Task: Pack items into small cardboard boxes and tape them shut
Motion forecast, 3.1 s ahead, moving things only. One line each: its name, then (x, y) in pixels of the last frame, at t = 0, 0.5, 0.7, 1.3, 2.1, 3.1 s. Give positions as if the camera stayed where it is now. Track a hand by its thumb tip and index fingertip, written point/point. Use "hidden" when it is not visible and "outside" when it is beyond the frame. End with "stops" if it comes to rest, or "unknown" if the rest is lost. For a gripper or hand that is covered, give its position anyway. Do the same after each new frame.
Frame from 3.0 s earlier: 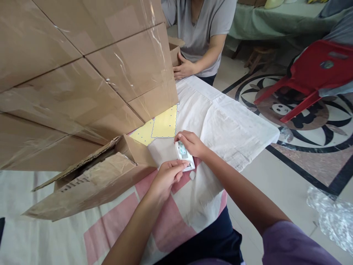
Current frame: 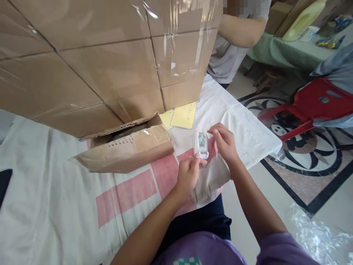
taped cardboard box with printed lettering: (130, 146) (130, 146) (130, 146) (130, 146) (134, 146) (135, 140)
small white label strip: (201, 160) (180, 170) (170, 175) (141, 184) (113, 171) hidden
left hand: (198, 153)/(208, 164) (173, 169)/(187, 169) (165, 177)/(180, 174) (129, 191)/(147, 188) (102, 145)/(105, 132) (127, 154)/(119, 135)
right hand: (212, 130)/(206, 135) (186, 174)/(177, 169) (174, 180)/(168, 176) (145, 187)/(140, 184) (121, 162)/(115, 168) (119, 136)/(123, 139)

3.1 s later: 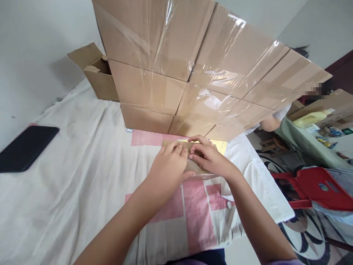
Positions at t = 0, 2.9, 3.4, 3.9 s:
taped cardboard box with printed lettering: (189, 158) (149, 168) (161, 169) (178, 169)
small white sticker with blue border: (129, 130) (129, 130) (111, 135) hidden
left hand: (192, 172)/(188, 152) (180, 224)/(177, 207) unknown
right hand: (191, 154)/(193, 158) (127, 133)/(125, 134) (110, 143)/(108, 142) (96, 132)/(99, 134)

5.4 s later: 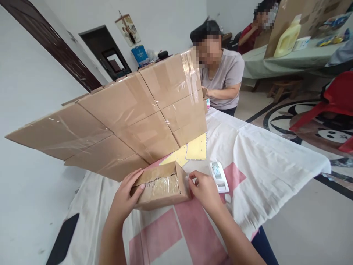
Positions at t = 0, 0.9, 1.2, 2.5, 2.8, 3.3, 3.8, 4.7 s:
taped cardboard box with printed lettering: (162, 185) (160, 186) (161, 185) (159, 185) (159, 186) (159, 187) (158, 195) (158, 194)
small white sticker with blue border: (194, 180) (185, 189) stops
right hand: (191, 178)/(189, 180) (190, 190)/(181, 189) (188, 186)/(180, 188) (189, 188)/(179, 178) (190, 189)/(180, 174) (186, 189)/(180, 197) (186, 190)/(184, 189) (182, 190)/(182, 172)

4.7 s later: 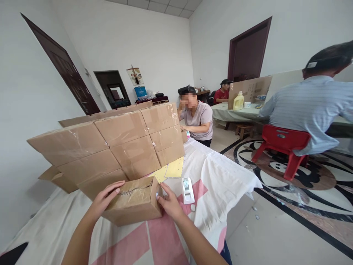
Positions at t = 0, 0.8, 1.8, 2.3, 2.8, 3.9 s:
taped cardboard box with printed lettering: (134, 201) (135, 205) (135, 203) (134, 204) (136, 205) (153, 188)
small white sticker with blue border: (158, 197) (157, 206) (157, 206) (157, 205) (158, 204) (179, 201)
left hand: (120, 189)/(125, 184) (122, 190)/(126, 185) (121, 189)/(125, 185) (121, 189)/(125, 185) (121, 189)/(125, 185) (127, 169)/(123, 167)
right hand: (155, 197)/(158, 184) (155, 211)/(156, 188) (157, 203)/(156, 187) (156, 204)/(156, 188) (157, 204)/(156, 189) (180, 197)/(181, 183)

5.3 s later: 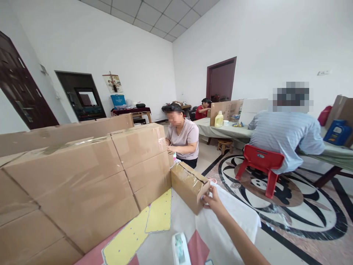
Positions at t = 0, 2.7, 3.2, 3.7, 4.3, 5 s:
taped cardboard box with printed lettering: (189, 185) (185, 172) stops
right hand: (202, 195)/(207, 187) (197, 210)/(197, 215) outside outside outside unknown

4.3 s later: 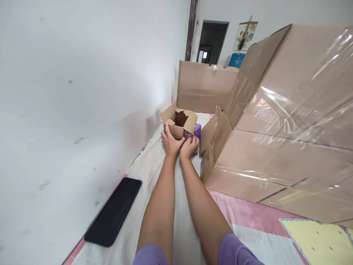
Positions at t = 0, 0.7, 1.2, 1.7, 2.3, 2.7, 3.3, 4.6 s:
brown cardboard box with torn flaps: (178, 124) (82, 187) hidden hidden hidden hidden hidden hidden
purple tissue pack: (195, 135) (185, 168) hidden hidden hidden hidden hidden hidden
left hand: (182, 137)/(165, 124) (139, 199)/(5, 175) unknown
right hand: (191, 138)/(192, 133) (160, 185)/(164, 186) unknown

